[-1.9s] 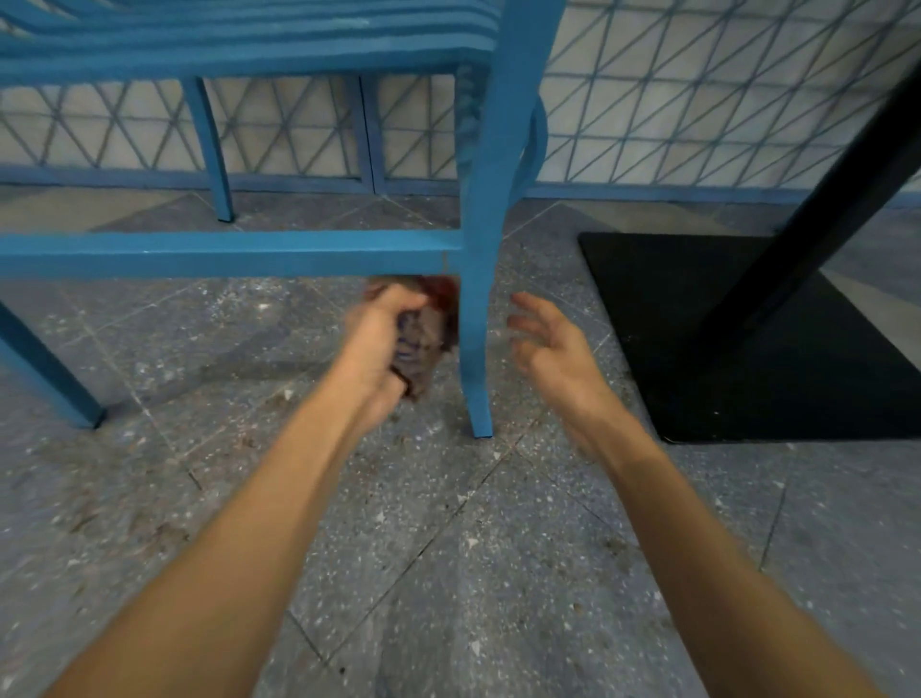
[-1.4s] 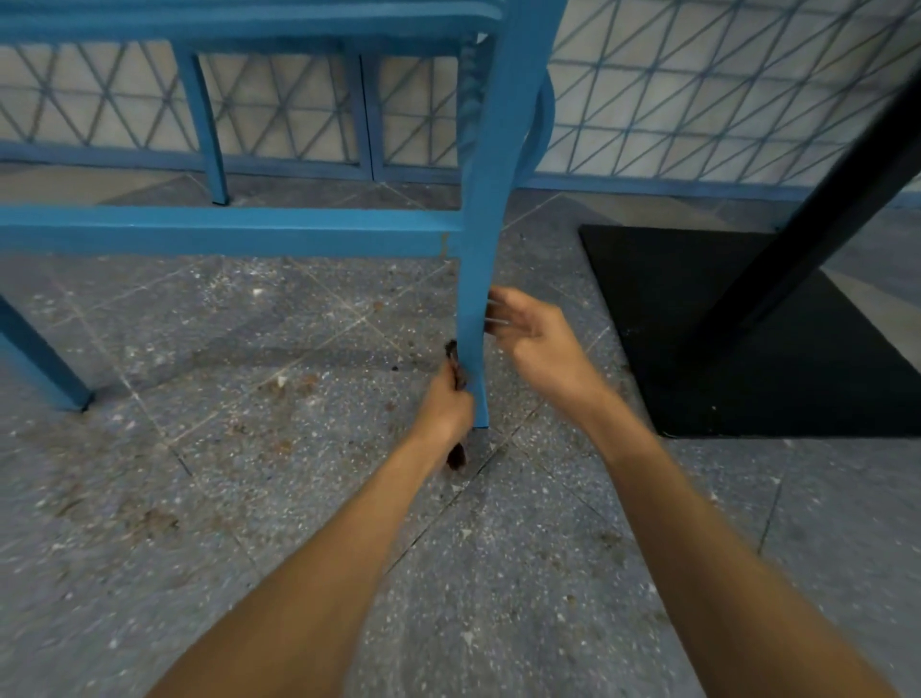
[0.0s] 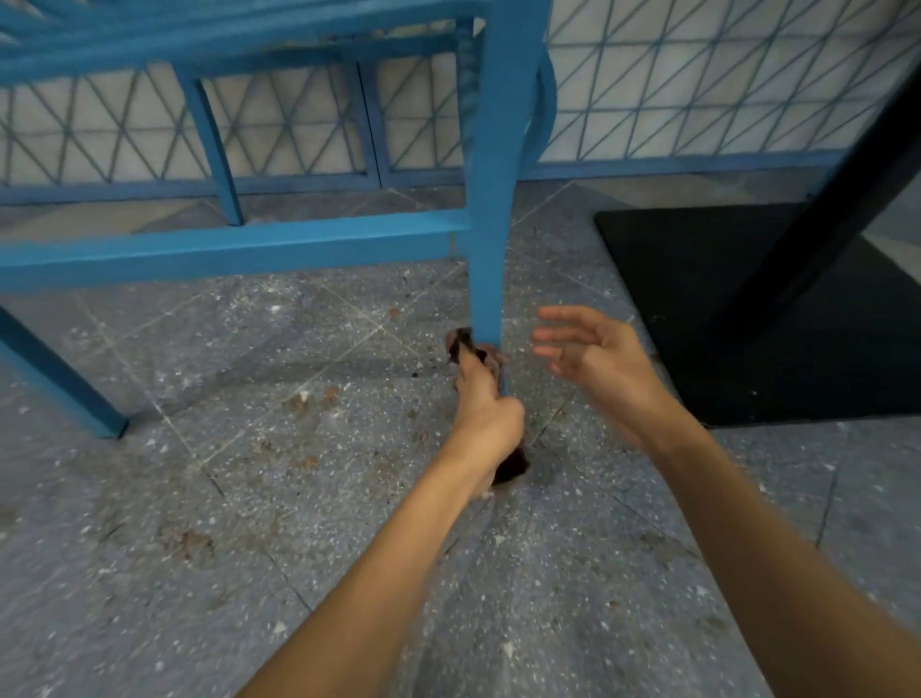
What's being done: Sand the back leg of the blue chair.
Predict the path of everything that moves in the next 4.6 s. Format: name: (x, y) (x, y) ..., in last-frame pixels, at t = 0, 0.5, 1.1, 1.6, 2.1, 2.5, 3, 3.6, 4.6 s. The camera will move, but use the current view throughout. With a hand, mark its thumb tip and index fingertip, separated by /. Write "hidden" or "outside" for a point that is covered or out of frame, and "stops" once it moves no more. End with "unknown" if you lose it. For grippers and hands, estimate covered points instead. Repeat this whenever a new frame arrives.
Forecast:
crumpled brown sandpaper: (475, 360) (300, 251) (338, 244) (403, 255) (300, 282) (345, 289) (396, 265) (527, 434) (393, 274)
left hand: (505, 408)/(476, 331) (413, 313)/(351, 218) (449, 272)/(438, 196) (427, 171)/(401, 177) (344, 260)/(313, 215) (378, 253)/(364, 212) (485, 236)/(445, 180) (510, 408)/(502, 321) (124, 167)/(145, 159)
right hand: (548, 355)/(535, 315) (538, 303)/(524, 246) (490, 298)/(465, 235) (496, 297)/(465, 243) (488, 294)/(469, 230) (490, 298)/(461, 236) (501, 297)/(464, 262) (569, 373)/(565, 328) (419, 303)/(394, 194)

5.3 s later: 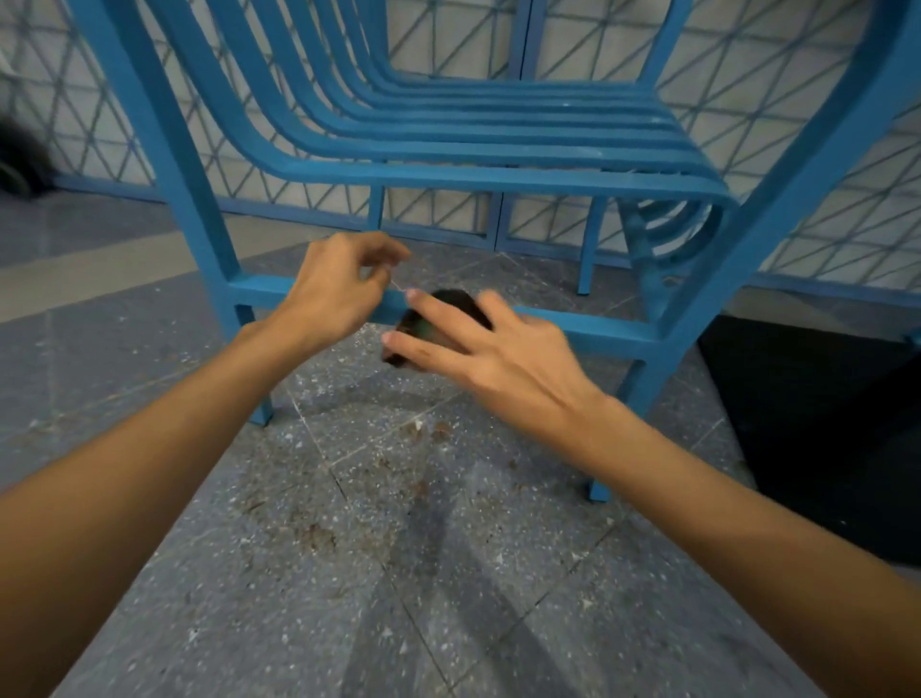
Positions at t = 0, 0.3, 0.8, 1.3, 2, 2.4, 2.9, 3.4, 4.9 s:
crumpled brown sandpaper: (439, 322) (494, 324) (702, 416) (601, 464) (614, 430) (587, 482) (490, 406) (484, 482) (533, 397)
blue slatted metal chair: (504, 132) (504, 132) (504, 132) (504, 132) (504, 132) (504, 132) (466, 148) (459, 134) (459, 134)
left hand: (384, 264)/(408, 249) (428, 278)/(448, 262) (612, 318)/(608, 298) (639, 336)/(630, 309) (647, 337)/(633, 310) (634, 340)/(628, 317) (464, 339)/(470, 302) (448, 402)/(444, 378) (545, 334)/(482, 302)
right hand: (474, 343)/(404, 335) (495, 349)/(467, 338) (712, 411)/(743, 353) (594, 467)/(614, 434) (610, 445)/(624, 396) (581, 493)/(598, 459) (474, 416)/(515, 358) (474, 475)/(498, 433) (543, 400)/(543, 325)

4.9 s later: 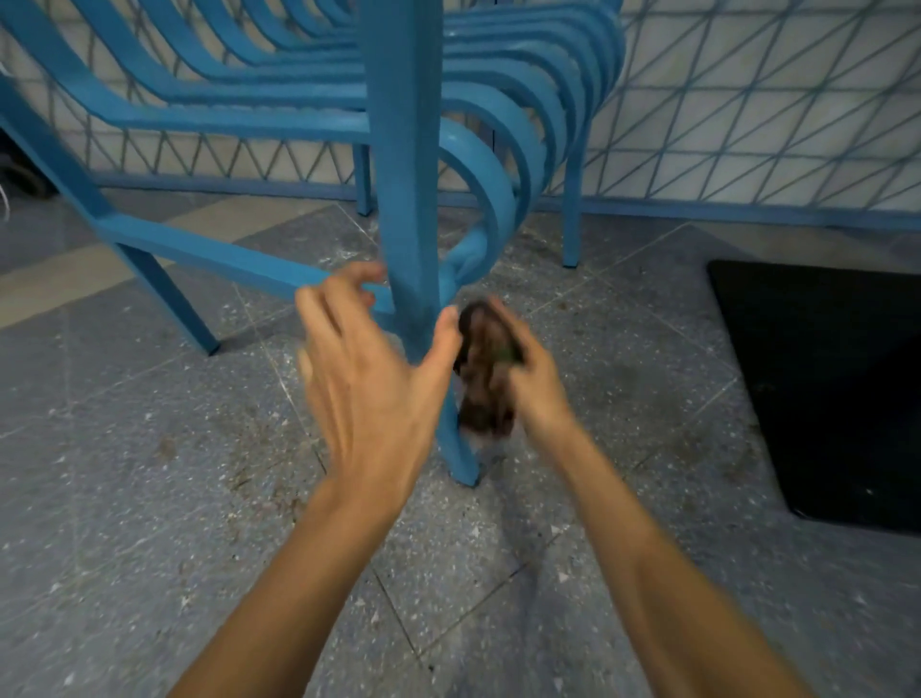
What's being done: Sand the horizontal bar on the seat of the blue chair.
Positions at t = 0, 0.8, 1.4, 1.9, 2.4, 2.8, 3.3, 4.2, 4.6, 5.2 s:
crumpled brown sandpaper: (486, 371) (479, 300) (375, 349) (268, 400) (446, 324) (375, 346) (340, 404) (559, 349) (509, 475) (494, 528)
blue slatted metal chair: (360, 72) (356, 71) (292, 63) (244, 121) (253, 101) (213, 89) (234, 101) (305, 162) stops
left hand: (451, 308)/(377, 277) (426, 232)/(380, 192) (147, 355)/(138, 314) outside (324, 187)/(311, 159) (197, 180)/(215, 144) (146, 188)/(193, 140) (411, 344)/(435, 189) (413, 334)/(425, 184) (402, 334)/(423, 220)
right hand: (497, 374)/(494, 292) (538, 201)/(509, 215) unknown

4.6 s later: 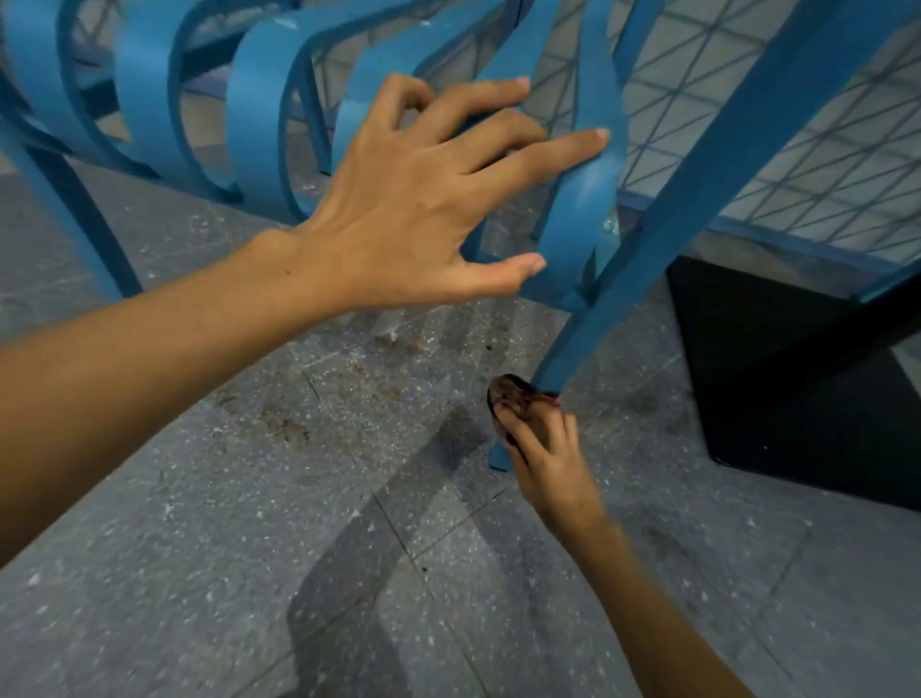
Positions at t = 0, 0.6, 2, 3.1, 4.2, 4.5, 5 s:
crumpled brown sandpaper: (518, 403) (496, 449) (522, 388) (569, 418) (535, 310) (484, 405) (507, 372)
left hand: (544, 240)/(581, 113) (522, 242)/(567, 144) (535, 395)/(538, 348) (488, 378)/(510, 375) (529, 301)/(542, 294) (523, 302)/(532, 308) (524, 303)/(531, 313)
right hand: (515, 441)/(505, 399) (488, 437)/(496, 397) (563, 313)/(560, 312) (600, 391)/(555, 384) (514, 313)/(554, 276) (452, 423)/(481, 391) (437, 406)/(502, 366)

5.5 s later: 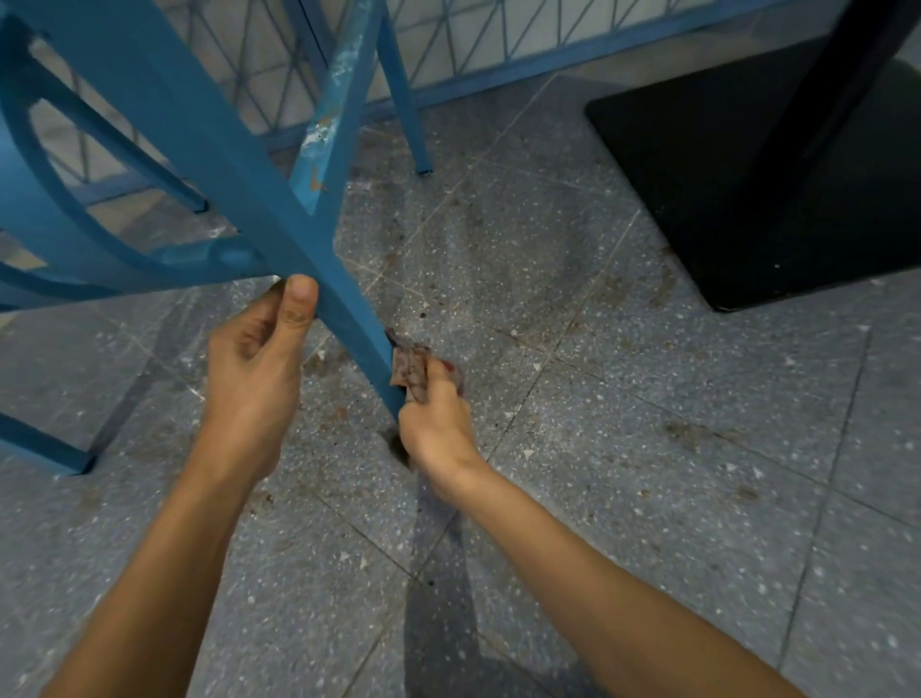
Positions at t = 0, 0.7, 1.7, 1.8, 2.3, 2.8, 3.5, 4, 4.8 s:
crumpled brown sandpaper: (414, 374) (434, 437) (441, 432) (439, 399) (394, 335) (409, 404) (408, 400) (353, 338) (233, 412)
blue slatted metal chair: (79, 72) (79, 72) (79, 72) (79, 72) (79, 72) (79, 72) (79, 72) outside outside
left hand: (300, 277)/(331, 270) (299, 279)/(337, 275) (305, 275)/(338, 270) (308, 274)/(339, 268) (303, 279)/(337, 269) (304, 284)/(342, 286) (316, 284)/(349, 282) (146, 258)/(87, 234) outside
right hand: (416, 408)/(409, 358) (408, 380)/(414, 388) (427, 467)/(417, 442) (419, 434)/(416, 401) (397, 311)/(373, 331) (414, 446)/(424, 369) (404, 423)/(400, 372) (338, 353)/(326, 307) (204, 423)/(201, 376)

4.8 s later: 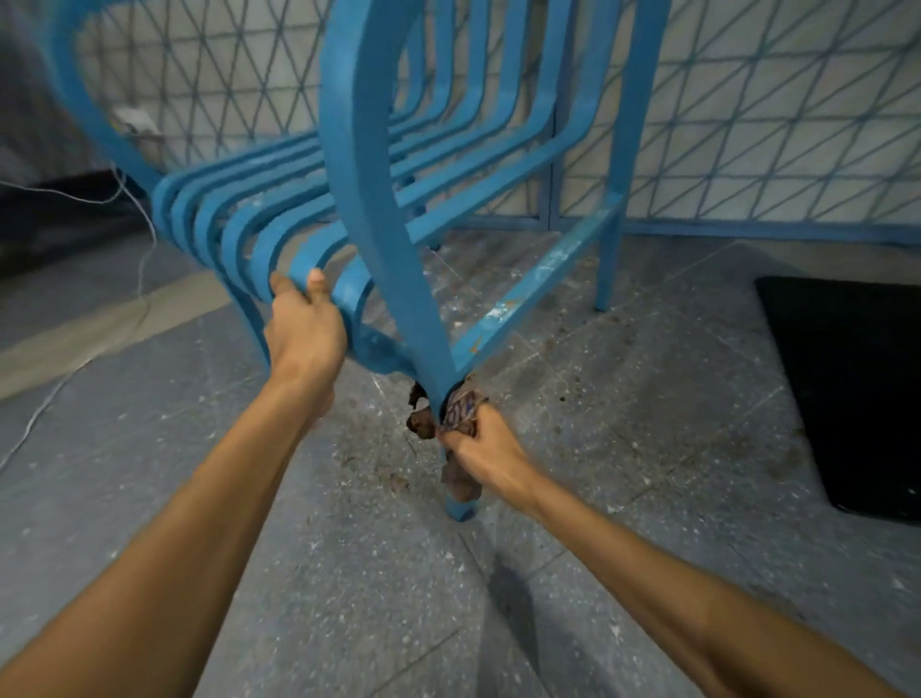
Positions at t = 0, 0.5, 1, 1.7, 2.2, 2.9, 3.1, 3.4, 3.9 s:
crumpled brown sandpaper: (453, 425) (489, 412) (477, 283) (367, 331) (313, 367) (191, 314) (222, 347) (325, 334) (329, 347)
blue slatted metal chair: (353, 180) (337, 148) (367, 145) (337, 138) (290, 165) (307, 164) stops
left hand: (307, 263)/(286, 264) outside outside outside/(116, 1) outside outside outside outside (94, 214)/(84, 144)
right hand: (439, 425)/(441, 394) (500, 407)/(478, 393) (506, 300)/(509, 283) (387, 359)/(395, 337) (332, 380)/(318, 373) (179, 373)/(181, 305) (215, 395)/(211, 336) (300, 333)/(324, 302) (332, 350)/(317, 311)

